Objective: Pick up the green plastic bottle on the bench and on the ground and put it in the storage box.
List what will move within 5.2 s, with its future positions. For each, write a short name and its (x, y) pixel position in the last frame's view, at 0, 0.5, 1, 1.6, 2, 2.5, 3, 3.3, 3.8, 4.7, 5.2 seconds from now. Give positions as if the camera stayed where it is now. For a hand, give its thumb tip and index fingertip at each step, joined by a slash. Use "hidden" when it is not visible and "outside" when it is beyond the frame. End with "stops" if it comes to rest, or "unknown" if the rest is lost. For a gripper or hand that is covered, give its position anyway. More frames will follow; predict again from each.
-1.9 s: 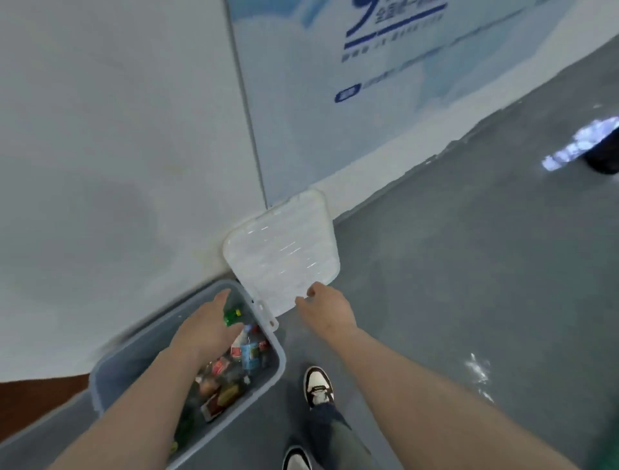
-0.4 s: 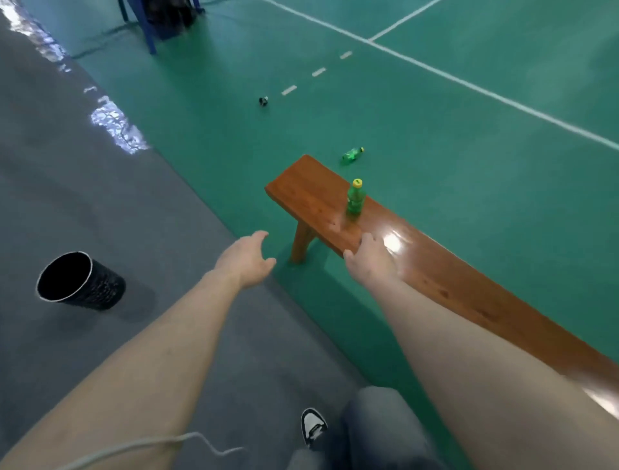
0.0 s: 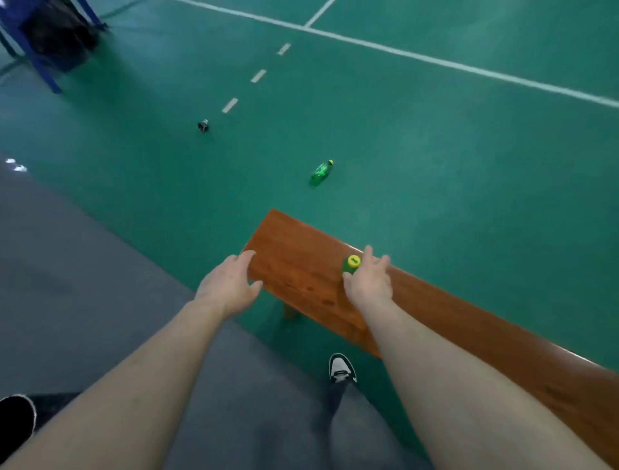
green plastic bottle with yellow cap: (351, 266) (291, 226) (192, 130) (271, 84) (300, 135) (313, 148) (429, 46) outside outside hidden hidden
green plastic bottle with yellow cap: (321, 172) (321, 172) (321, 172) (321, 172) (321, 172) (326, 168) (433, 33) outside outside hidden hidden
left hand: (261, 277)/(251, 248) (232, 185)/(233, 165) (166, 118)/(178, 107) (265, 74)/(259, 69) (300, 130)/(297, 124) (315, 144)/(313, 143) (429, 19)/(427, 30) outside outside unknown
right hand: (346, 273)/(368, 248) (291, 204)/(295, 205) (193, 97)/(195, 102) (291, 97)/(299, 108) (312, 154)/(319, 163) (322, 163)/(329, 172) (426, 25)/(436, 38) outside outside unknown

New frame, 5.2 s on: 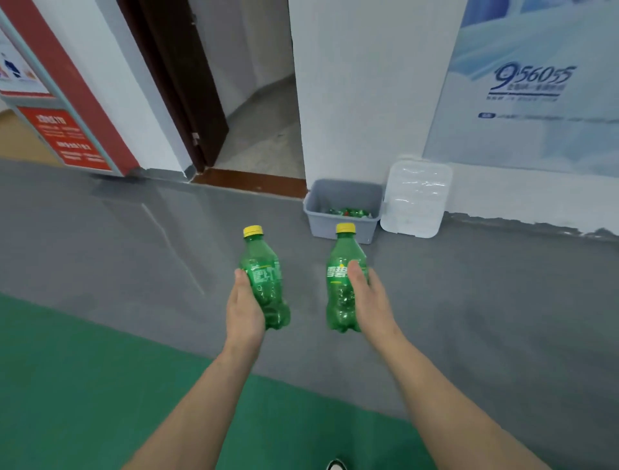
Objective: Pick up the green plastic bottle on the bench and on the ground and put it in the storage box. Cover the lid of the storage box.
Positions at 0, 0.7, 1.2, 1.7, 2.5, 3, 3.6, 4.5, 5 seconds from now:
green plastic bottle with yellow cap: (264, 278) (322, 134) (333, 145) (335, 178) (341, 192) hidden hidden hidden hidden
green plastic bottle with yellow cap: (346, 279) (363, 149) (362, 159) (356, 186) (359, 194) hidden hidden hidden hidden
white storage box lid: (416, 198) (416, 198) (416, 198) (416, 198) (416, 198) (416, 198) (418, 197) (379, 210) (352, 213)
left hand: (242, 268)/(272, 278) (317, 119)/(319, 137) (340, 143)/(332, 152) (340, 179)/(335, 181) (347, 193)/(340, 194) (384, 170)/(384, 172) (392, 169)/(396, 168) (362, 171)/(358, 173) (331, 173)/(329, 174)
right hand: (344, 263)/(337, 273) (366, 140)/(361, 149) (361, 148)/(365, 169) (352, 180)/(360, 193) (365, 194)/(368, 198) (402, 167)/(401, 171) (421, 162)/(417, 169) (361, 173)/(358, 175) (344, 177)/(342, 178)

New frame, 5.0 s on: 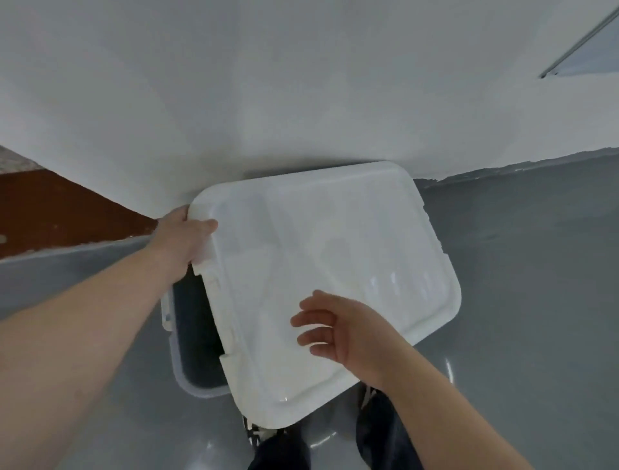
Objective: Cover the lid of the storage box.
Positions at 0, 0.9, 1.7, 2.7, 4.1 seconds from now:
white storage box lid: (324, 281) (327, 289) (297, 276) (301, 280) (296, 278)
left hand: (219, 220)/(212, 210) (210, 285)/(201, 292) (187, 300)/(163, 290) (203, 282)/(167, 294) (171, 287)/(158, 293)
right hand: (310, 297)/(303, 308) (411, 229)/(436, 233) (398, 241)/(402, 239) (397, 237)/(408, 241) (395, 232)/(409, 234)

